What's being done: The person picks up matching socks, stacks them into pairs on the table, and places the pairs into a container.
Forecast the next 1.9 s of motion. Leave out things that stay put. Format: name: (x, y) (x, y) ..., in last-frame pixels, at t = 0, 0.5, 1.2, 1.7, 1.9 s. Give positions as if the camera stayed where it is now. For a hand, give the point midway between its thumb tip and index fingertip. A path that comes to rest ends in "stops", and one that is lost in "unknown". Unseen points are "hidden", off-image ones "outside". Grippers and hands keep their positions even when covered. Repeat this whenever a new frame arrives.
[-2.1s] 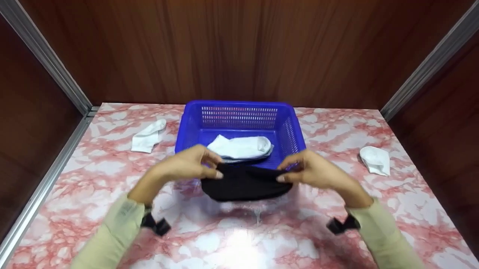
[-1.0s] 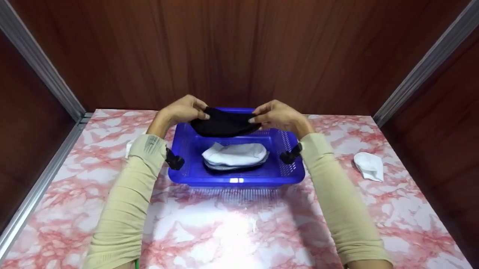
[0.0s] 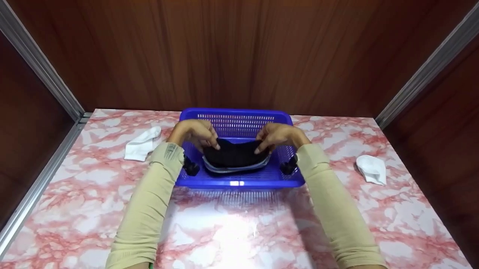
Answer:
left hand: (220, 143) (220, 149) (218, 148) (217, 130) (211, 116)
right hand: (262, 147) (262, 150) (261, 150) (272, 135) (279, 127)

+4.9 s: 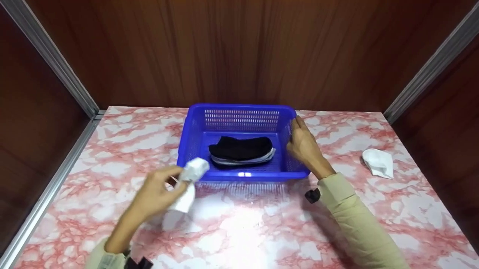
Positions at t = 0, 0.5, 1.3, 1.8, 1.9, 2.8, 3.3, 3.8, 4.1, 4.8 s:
white ankle sock: (189, 183) (230, 217) (241, 228) (242, 225) (244, 226) (241, 225) (243, 223) (249, 226) stops
left hand: (194, 179) (235, 210) (235, 226) (229, 230) (228, 229) (227, 230) (227, 223) (231, 225) (231, 224) (223, 165)
right hand: (296, 125) (288, 135) (254, 239) (280, 220) (282, 217) (270, 231) (275, 224) (279, 225) (278, 226) (313, 181)

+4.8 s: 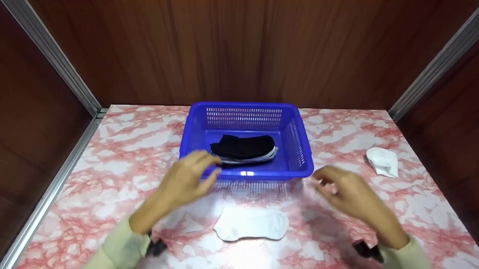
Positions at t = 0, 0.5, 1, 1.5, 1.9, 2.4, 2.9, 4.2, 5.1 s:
white ankle sock: (382, 161) (382, 161) (376, 154) (378, 158) (381, 158) (372, 152) (348, 156) (265, 227) (258, 223)
left hand: (224, 164) (202, 114) (200, 120) (197, 122) (197, 122) (197, 122) (196, 122) (256, 209) (238, 218)
right hand: (316, 180) (361, 143) (376, 146) (380, 153) (382, 153) (375, 148) (352, 151) (274, 208) (286, 199)

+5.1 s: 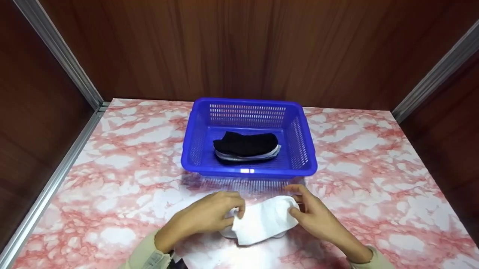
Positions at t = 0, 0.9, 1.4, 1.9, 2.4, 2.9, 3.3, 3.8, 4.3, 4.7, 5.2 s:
white ankle sock: (228, 233) (228, 233) (228, 233) (228, 233) (228, 233) (228, 233) (249, 238) hidden hidden hidden hidden
white ankle sock: (264, 220) (263, 224) (264, 216) (262, 214) (250, 208) (251, 217) (250, 223) (251, 223) (252, 215) (255, 210) (254, 210)
left hand: (241, 215) (254, 241) (243, 224) (244, 216) (232, 194) (229, 201) (228, 208) (235, 205) (235, 202) (237, 196) (231, 196)
right hand: (289, 197) (290, 222) (292, 214) (292, 212) (279, 207) (282, 211) (282, 219) (281, 222) (281, 209) (285, 202) (287, 202)

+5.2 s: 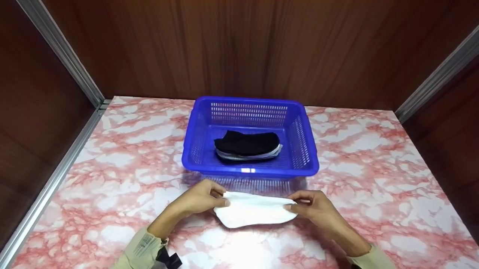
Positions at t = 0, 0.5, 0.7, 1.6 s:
white ankle sock: (255, 210) (256, 190) (256, 179) (249, 117)
left hand: (232, 195) (230, 181) (229, 166) (229, 104)
right hand: (288, 202) (295, 182) (298, 170) (287, 118)

